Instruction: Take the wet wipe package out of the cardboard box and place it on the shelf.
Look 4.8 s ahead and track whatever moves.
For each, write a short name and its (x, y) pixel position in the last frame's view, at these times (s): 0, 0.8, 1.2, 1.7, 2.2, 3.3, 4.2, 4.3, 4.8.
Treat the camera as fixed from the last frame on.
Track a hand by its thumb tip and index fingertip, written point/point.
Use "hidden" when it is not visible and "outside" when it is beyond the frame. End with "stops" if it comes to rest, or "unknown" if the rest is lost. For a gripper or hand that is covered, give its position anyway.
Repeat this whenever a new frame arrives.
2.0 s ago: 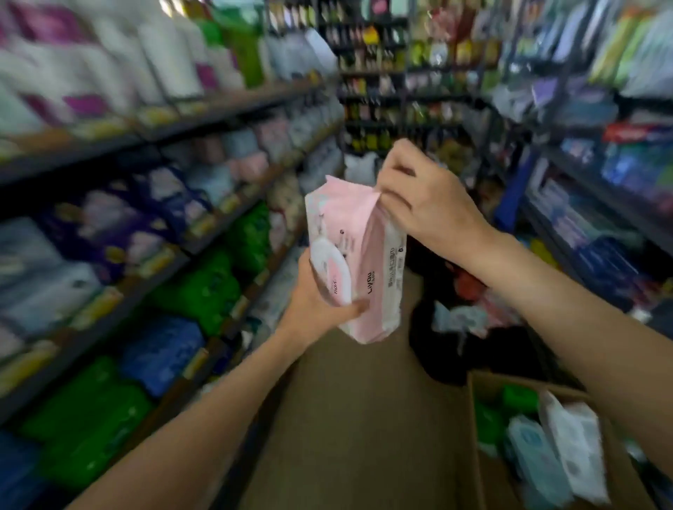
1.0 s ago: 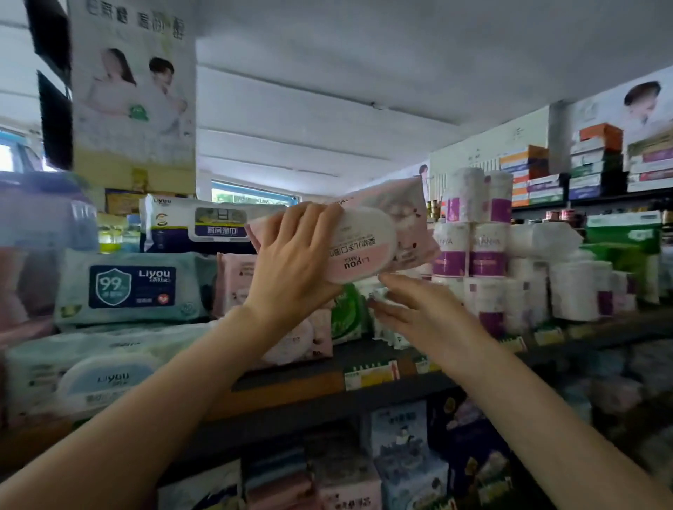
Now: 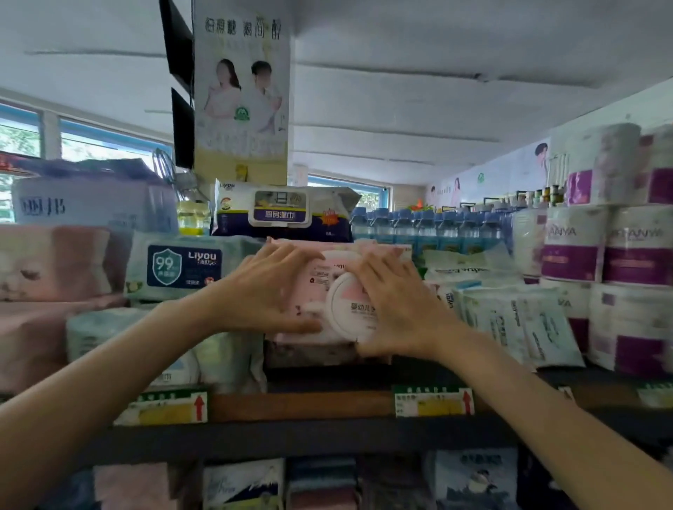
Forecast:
pink wet wipe pack: (334, 298) (336, 350) (334, 356) hidden hidden hidden (97, 421) stops
teal wet wipe pack: hidden hidden hidden hidden hidden hidden (454, 383) (367, 340) (167, 245)
left hand: (325, 318)/(323, 257) (310, 375)/(316, 304) (342, 365)/(346, 321) unknown
right hand: (341, 349)/(340, 268) (332, 364)/(313, 299) (432, 338)/(414, 318) unknown

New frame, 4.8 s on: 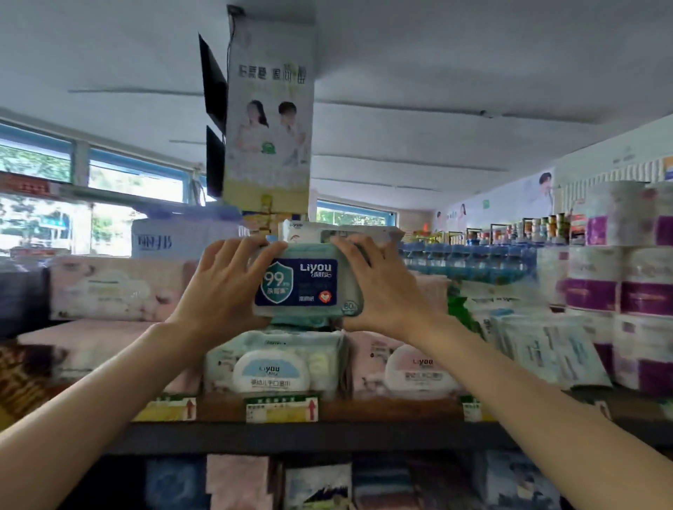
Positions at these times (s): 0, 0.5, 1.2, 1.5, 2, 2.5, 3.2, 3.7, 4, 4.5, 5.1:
teal wet wipe pack: (305, 281) (283, 301) (277, 307) stops
pink wet wipe pack: hidden hidden hidden hidden hidden hidden hidden hidden outside (528, 271) (453, 227)
left hand: (279, 330)/(276, 249) (242, 352)/(254, 269) (537, 474)/(545, 443) unknown
right hand: (328, 324)/(332, 239) (308, 332)/(305, 265) (582, 476)/(572, 426) unknown

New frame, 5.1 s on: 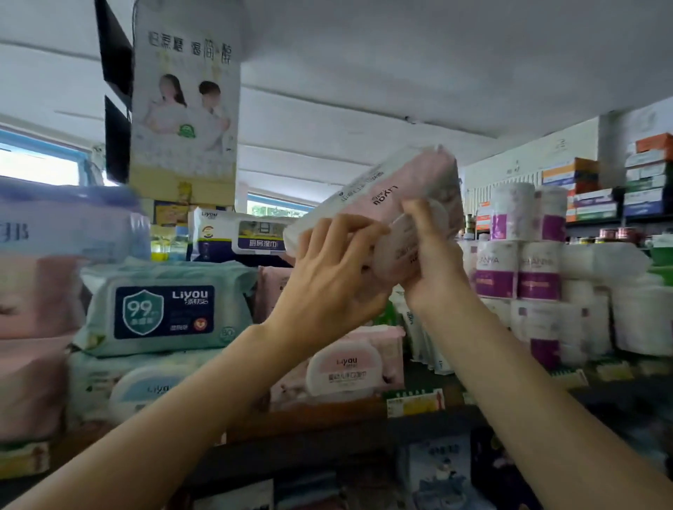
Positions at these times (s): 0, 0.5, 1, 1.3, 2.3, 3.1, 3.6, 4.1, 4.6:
pink wet wipe pack: (376, 216) (335, 302) (336, 299) hidden hidden hidden hidden hidden hidden
left hand: (393, 284)/(382, 223) (309, 281)/(315, 257) (346, 362)/(351, 338) outside unknown
right hand: (394, 198)/(401, 217) (329, 338)/(312, 270) (394, 330)/(409, 277) outside unknown

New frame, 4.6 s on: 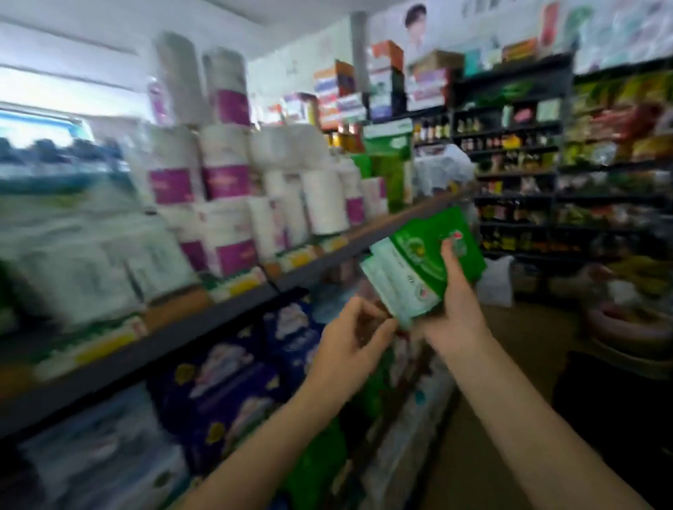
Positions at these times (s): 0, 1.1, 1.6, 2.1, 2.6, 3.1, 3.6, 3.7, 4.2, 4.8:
small green wipe pack: (429, 258) outside outside stops
small white baby wipes pack: hidden (87, 283) (85, 279) (87, 285) (78, 285) (87, 279) (73, 285) (73, 284) (65, 283) (68, 287)
small white baby wipes pack: hidden (146, 242) (146, 242) (153, 251) (150, 247) (155, 251) (141, 252) stops
left hand: (397, 319)/(385, 322) outside (44, 271)/(30, 232) (77, 263)/(67, 242) (64, 262)/outside (118, 268)/(96, 211) (99, 282)/(67, 214) (100, 284)/(65, 218) (96, 284)/(76, 214) (121, 242)/(102, 213)
right hand: (439, 239)/(402, 243) outside (84, 246)/(72, 217) (104, 281)/(65, 235) (79, 242)/(56, 199) (157, 284)/(111, 224) (151, 275)/(93, 205) (149, 279)/(91, 207) (138, 276)/(84, 214) (152, 262)/(124, 207)

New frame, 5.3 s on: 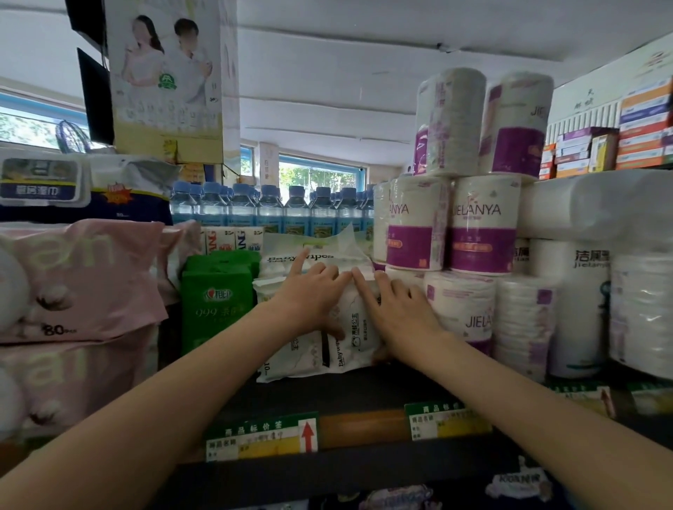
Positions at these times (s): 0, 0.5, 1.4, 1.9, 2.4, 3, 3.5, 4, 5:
small green wipe pack: (217, 305) (217, 305) (223, 319) (208, 314) (214, 315) (216, 318) (220, 311) (205, 313) (203, 307)
left hand: (350, 332)/(356, 265) (295, 298)/(313, 257) (215, 294)/(215, 261) (183, 301)/(204, 249) (238, 323)/(226, 248) (211, 321)/(210, 255) (207, 305)/(203, 267) (203, 277)/(212, 256) (192, 362)/(211, 343)
right hand: (368, 351)/(352, 260) (352, 355)/(327, 264) (233, 283)/(220, 269) (207, 290)/(212, 271) (244, 280)/(227, 262) (260, 271)/(250, 255) (244, 270)/(237, 261) (240, 276)/(237, 270) (226, 288)/(224, 268)

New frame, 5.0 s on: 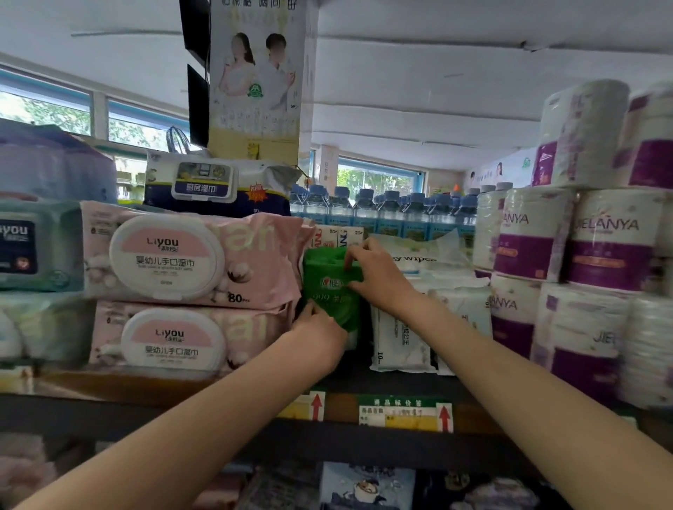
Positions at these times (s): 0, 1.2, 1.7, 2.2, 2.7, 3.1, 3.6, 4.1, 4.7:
teal wet wipe pack: (34, 246) (34, 246) (34, 246) (34, 246) (34, 246) (34, 246) (34, 246) (48, 246) (62, 246)
pink wet wipe pack: (191, 259) (191, 259) (191, 259) (187, 257) (182, 259) (190, 257) (189, 256) (210, 258) (210, 258)
small green wipe pack: (331, 294) (332, 293) (331, 290) (323, 318) (323, 318) (323, 318) (323, 318) (323, 318) hidden
left hand: (322, 340)/(331, 327) (335, 314)/(339, 293) (344, 321)/(338, 273) (278, 250)/(283, 228) (101, 273)/(79, 186) (127, 305)/(111, 207) (103, 291)/(94, 208) outside outside
right hand: (347, 280)/(345, 263) (354, 322)/(348, 309) (372, 264)/(347, 258) (278, 222)/(288, 209) (230, 250)/(287, 199) (230, 236)/(276, 216) (235, 234)/(287, 213) (35, 246)/(22, 191) (25, 210)/(40, 182)

